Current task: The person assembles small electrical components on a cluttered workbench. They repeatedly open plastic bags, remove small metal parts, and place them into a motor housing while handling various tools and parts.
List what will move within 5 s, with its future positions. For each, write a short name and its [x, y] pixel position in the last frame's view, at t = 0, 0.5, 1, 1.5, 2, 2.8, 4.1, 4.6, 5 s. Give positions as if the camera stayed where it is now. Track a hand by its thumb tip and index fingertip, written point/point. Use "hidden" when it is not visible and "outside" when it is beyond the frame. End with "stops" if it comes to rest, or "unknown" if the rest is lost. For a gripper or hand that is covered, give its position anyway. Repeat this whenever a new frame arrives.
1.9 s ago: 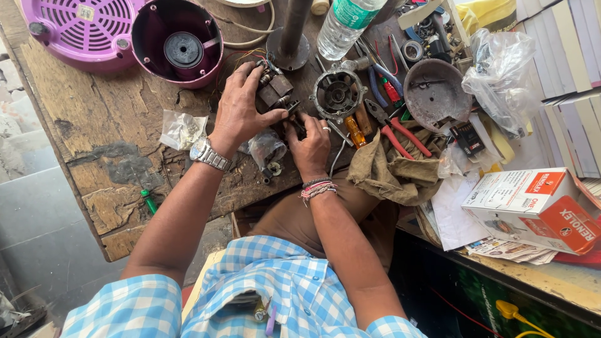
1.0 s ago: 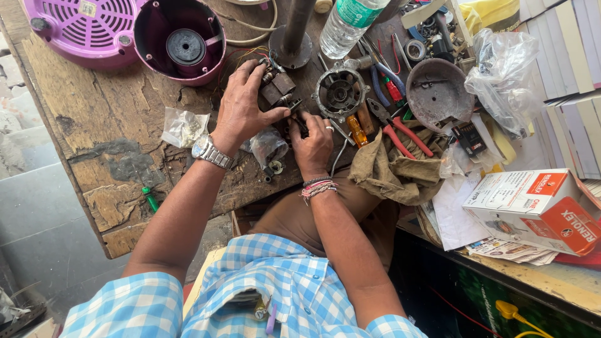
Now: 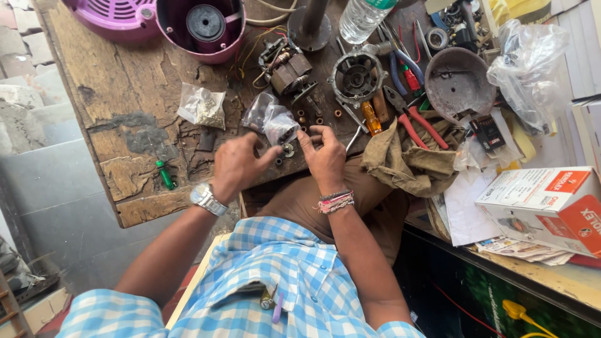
clear plastic bag of dark parts: [269, 117] [259, 106] [191, 101] [180, 117] stops
small metal clip and black sleeves: [285, 152] [285, 152] [285, 152] [285, 152] [289, 145] [292, 145] [250, 146] [201, 123] [201, 123]
left hand: [276, 152]/[257, 152] [239, 89]/[235, 109] [163, 93]/[161, 119] [263, 157]/[249, 154] [276, 156]/[275, 145] [276, 170]/[270, 162] [206, 127]/[198, 129] [255, 150]/[255, 143] [301, 78]/[269, 15]
right hand: [301, 134]/[311, 132] [291, 90]/[296, 103] [327, 119]/[331, 119] [282, 158]/[285, 133] [291, 152]/[299, 131] [294, 151]/[295, 140] [241, 150]/[251, 145] [318, 133]/[321, 127] [338, 124]/[344, 112]

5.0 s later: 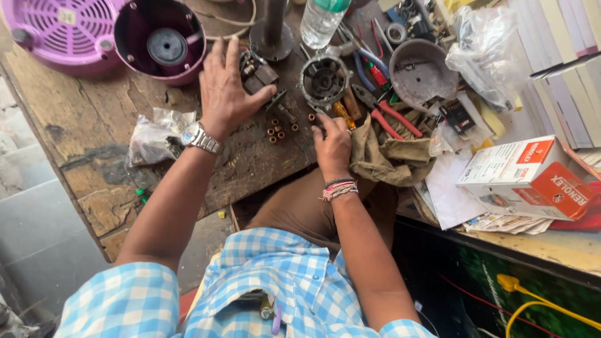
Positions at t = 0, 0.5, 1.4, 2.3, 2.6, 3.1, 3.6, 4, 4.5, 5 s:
single copper bushing: [311, 117] [301, 116] [288, 113] [289, 114] [292, 111] [293, 109] [293, 108] [294, 107] [293, 104] [288, 112]
left hand: [271, 88]/[230, 31] [276, 92]/[242, 47] [279, 98]/[240, 49] [282, 105]/[247, 52] [284, 103]/[246, 49] [286, 102]/[246, 46] [288, 100]/[248, 47] [289, 101]/[251, 45] [291, 100]/[251, 43] [281, 102]/[242, 47]
right hand: [315, 128]/[319, 115] [301, 124]/[306, 114] [285, 118]/[293, 109] [289, 120]/[296, 111] [291, 116]/[299, 106] [293, 113]/[301, 106] [294, 113]/[303, 104] [291, 110]/[301, 102] [288, 105]/[303, 107] [292, 122]/[300, 110]

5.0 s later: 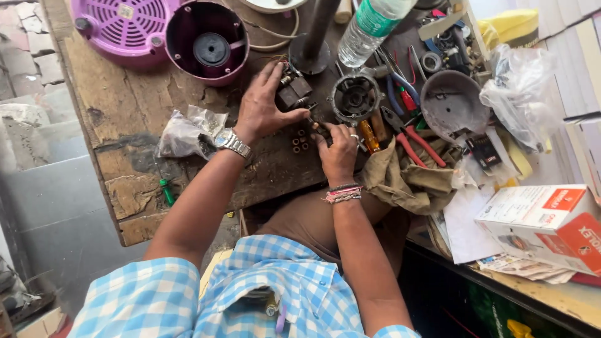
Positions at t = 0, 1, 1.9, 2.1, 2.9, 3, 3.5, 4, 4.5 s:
bunch of copper bushings: [300, 142] [300, 142] [300, 142] [300, 142] [300, 142] [300, 142] [287, 151] [276, 160] [270, 153]
single copper bushing: [315, 125] [320, 118] [319, 115] [318, 115] hidden hidden hidden [330, 138] [330, 138]
single copper bushing: hidden hidden hidden hidden [317, 141] [317, 141] [306, 147] [295, 153] hidden
left hand: [309, 114]/[279, 57] [316, 113]/[287, 54] [319, 112]/[288, 53] [318, 111]/[287, 53] [302, 115]/[282, 84] [301, 140]/[287, 120] [304, 159]/[302, 141] [276, 171]/[274, 154] [267, 175]/[265, 160]
right hand: [315, 135]/[325, 124] [316, 120]/[325, 122] [318, 121]/[329, 120] [325, 124]/[330, 123] [323, 147]/[333, 137] [314, 146]/[326, 135] [316, 152]/[314, 142] [296, 159]/[297, 148] [280, 161]/[282, 148]

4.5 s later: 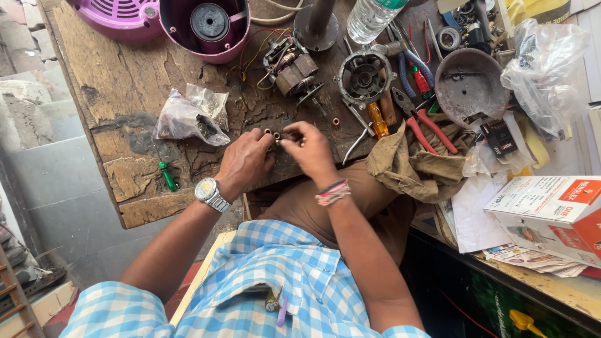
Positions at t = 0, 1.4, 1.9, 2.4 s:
bunch of copper bushings: [273, 136] [295, 146] [296, 149] [257, 143]
left hand: [270, 159]/[268, 143] [278, 133]/[268, 129] [260, 126]/[257, 128] [209, 148]/[206, 151]
right hand: [283, 144]/[286, 131] [301, 133]/[291, 131] [304, 132]/[290, 132] [264, 129]/[247, 126]

